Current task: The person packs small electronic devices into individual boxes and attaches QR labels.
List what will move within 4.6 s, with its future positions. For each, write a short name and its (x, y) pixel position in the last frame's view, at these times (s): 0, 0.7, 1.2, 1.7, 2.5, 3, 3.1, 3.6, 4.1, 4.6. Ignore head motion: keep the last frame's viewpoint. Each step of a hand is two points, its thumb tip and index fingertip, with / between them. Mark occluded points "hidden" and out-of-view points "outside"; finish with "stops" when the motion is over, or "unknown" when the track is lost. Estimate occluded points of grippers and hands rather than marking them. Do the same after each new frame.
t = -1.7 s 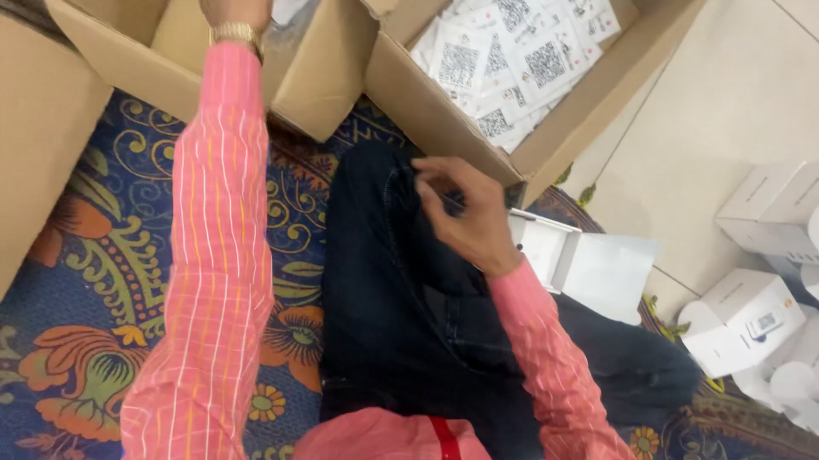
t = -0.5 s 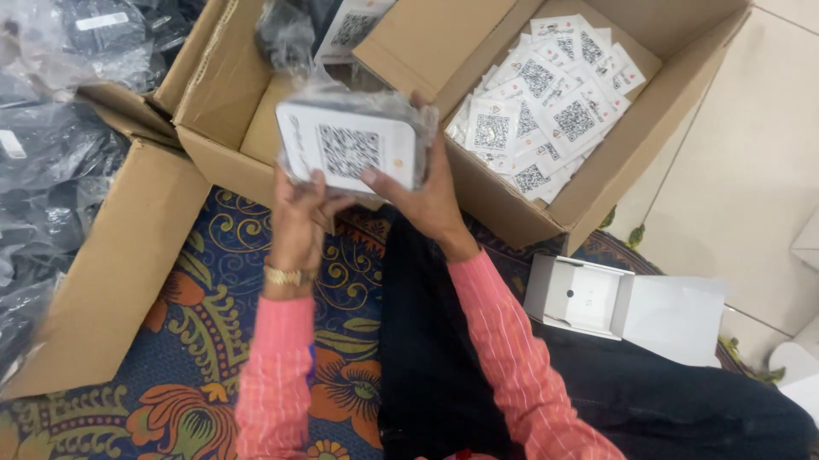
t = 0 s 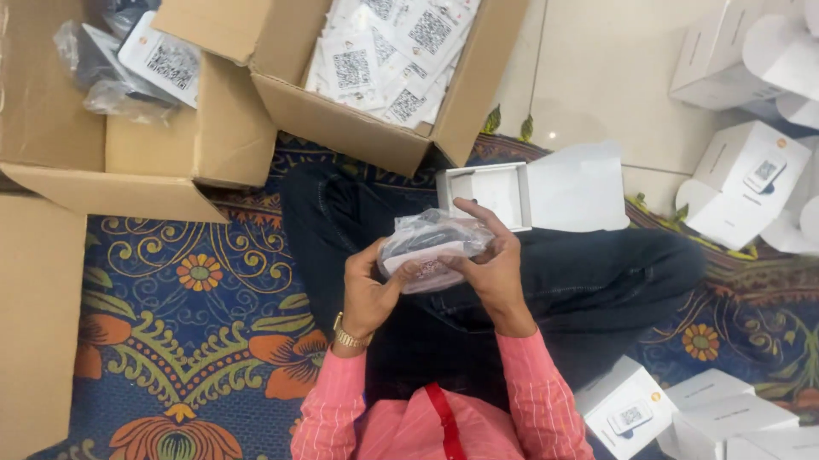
QR device in clear plastic wrap: (433, 249) (471, 259) (472, 246) (481, 249) (499, 201) (484, 189) (484, 188) (517, 191) stops
white product box: (488, 197) (488, 197) (488, 197) (488, 197) (488, 197) (488, 197) (488, 197) (488, 197) (504, 196) (504, 189)
left hand: (418, 264)/(414, 247) (442, 261)/(421, 235) (455, 270)/(450, 250) (458, 237)/(464, 231) (441, 205)/(444, 182) (442, 208)/(430, 181) (442, 210)/(431, 180) (470, 215)/(460, 186) (470, 205)/(452, 189) (475, 212)/(483, 174)
right hand: (432, 257)/(447, 205) (462, 251)/(475, 215) (464, 286)/(462, 243) (487, 269)/(487, 237) (525, 189)/(521, 165) (499, 182)/(492, 163) (500, 183)/(492, 164) (526, 208)/(542, 167) (523, 221)/(531, 173) (520, 213)/(533, 168)

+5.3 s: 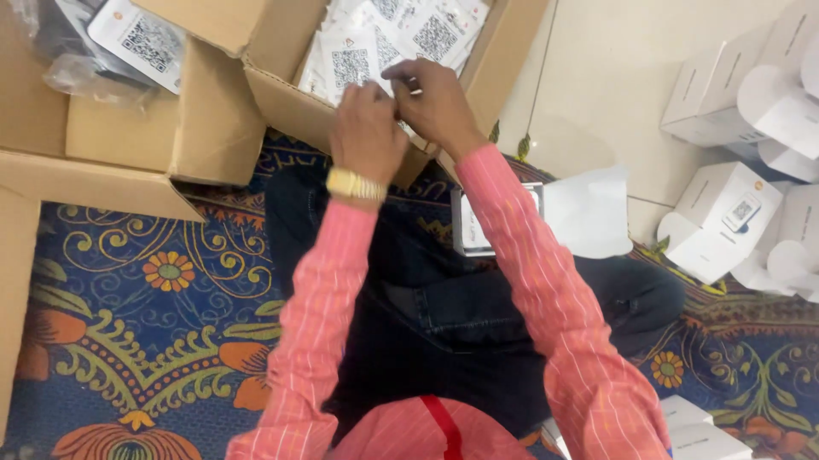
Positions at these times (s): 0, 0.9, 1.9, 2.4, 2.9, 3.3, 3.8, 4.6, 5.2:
white product box: (499, 220) (499, 220) (517, 232) (514, 237) (483, 235) (488, 227) (518, 272) (517, 289) (489, 285)
QR label packet: (351, 66) (504, 195) (512, 230) (503, 234) hidden hidden hidden hidden hidden
left hand: (390, 122)/(389, 117) (460, 194)/(462, 171) (491, 256)/(484, 213) (484, 261)/(477, 219) (474, 239)/(465, 214) (472, 227)/(456, 205) (472, 267)/(493, 258) (472, 274)/(490, 265) (479, 282)/(476, 242)
right hand: (395, 82)/(388, 69) (544, 192)/(543, 184) (553, 303)/(582, 240) (543, 270)/(548, 180) (496, 273)/(497, 192) (500, 257)/(487, 188) (531, 328)/(560, 251) (546, 359)/(653, 258) (542, 300)/(549, 238)

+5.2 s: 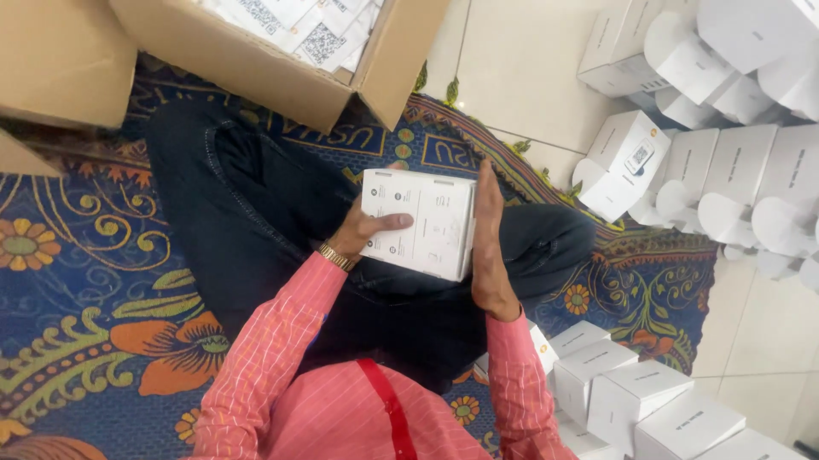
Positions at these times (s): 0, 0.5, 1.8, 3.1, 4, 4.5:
white product box: (417, 224) (500, 339) (534, 378) stops
white product box: (623, 162) (623, 162) (656, 167) (406, 168) (400, 161) (387, 155)
left hand: (406, 221)/(403, 178) (502, 347)/(567, 271) (641, 233)/(650, 209) (429, 184)/(397, 119) (378, 157)/(346, 114) (393, 168)/(364, 132)
right hand: (473, 238)/(483, 172) (523, 377)/(513, 338) (627, 206)/(667, 206) (449, 183)/(460, 149) (535, 186)/(555, 143) (539, 169)/(561, 134)

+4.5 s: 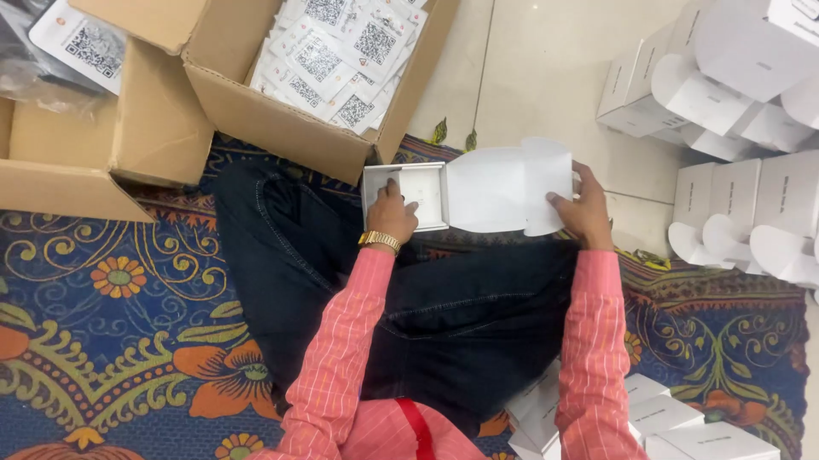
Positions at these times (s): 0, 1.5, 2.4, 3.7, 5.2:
white product box: (409, 197) (428, 203) stops
QR device in clear plastic wrap: (32, 70) outside (173, 184) (424, 264) (440, 219)
left hand: (415, 207)/(388, 179) (50, 43)/outside (74, 258)/outside (414, 305)/(413, 273) (397, 224)/(391, 198)
right hand: (550, 196)/(567, 162) (60, 122)/outside (206, 212)/(193, 178) (428, 263)/(438, 244) (468, 212)/(456, 207)

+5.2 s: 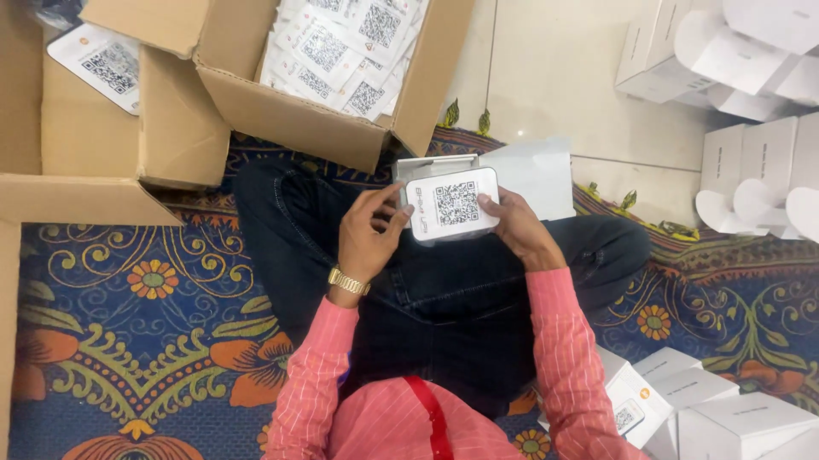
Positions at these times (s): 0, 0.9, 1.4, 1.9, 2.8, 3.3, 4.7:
QR device in clear plastic wrap: (452, 203) (442, 188) (417, 197) (417, 197) hidden hidden hidden
QR label packet: hidden hidden hidden (339, 63) (444, 167) (448, 183) hidden
left hand: (409, 210)/(401, 185) (420, 209)/(406, 180) (382, 191)/(385, 180) (341, 91)/(311, 56) (418, 165)/(408, 158) (423, 179)/(404, 173) (407, 191)/(399, 180)
right hand: (480, 195)/(469, 191) (462, 208)/(473, 172) (389, 129)/(385, 119) (338, 76)/(340, 47) (491, 125)/(503, 92) (545, 210)/(529, 193) (444, 217)/(419, 151)

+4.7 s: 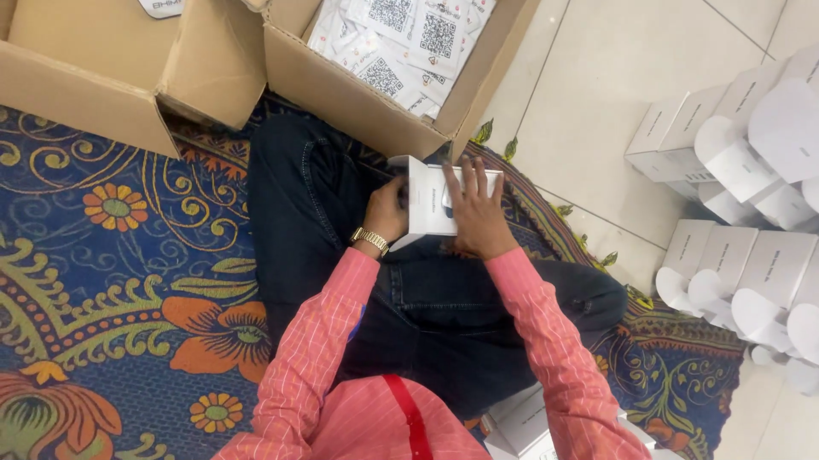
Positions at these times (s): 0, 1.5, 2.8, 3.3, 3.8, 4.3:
white product box: (525, 425) (525, 425) (552, 444) (541, 434) (541, 425) (550, 422)
white product box: (445, 201) (466, 262) outside outside outside outside
white product box: hidden (544, 441) (562, 432) (558, 429) (553, 421) (572, 422)
left hand: (418, 195)/(412, 180) (457, 247)/(469, 219) (542, 444)/(615, 405) (511, 438)/(609, 412) (510, 429)/(608, 407) (511, 427)/(595, 403)
right hand: (450, 233)/(450, 163) (471, 327)/(537, 226) outside (515, 452)/(536, 457) outside outside

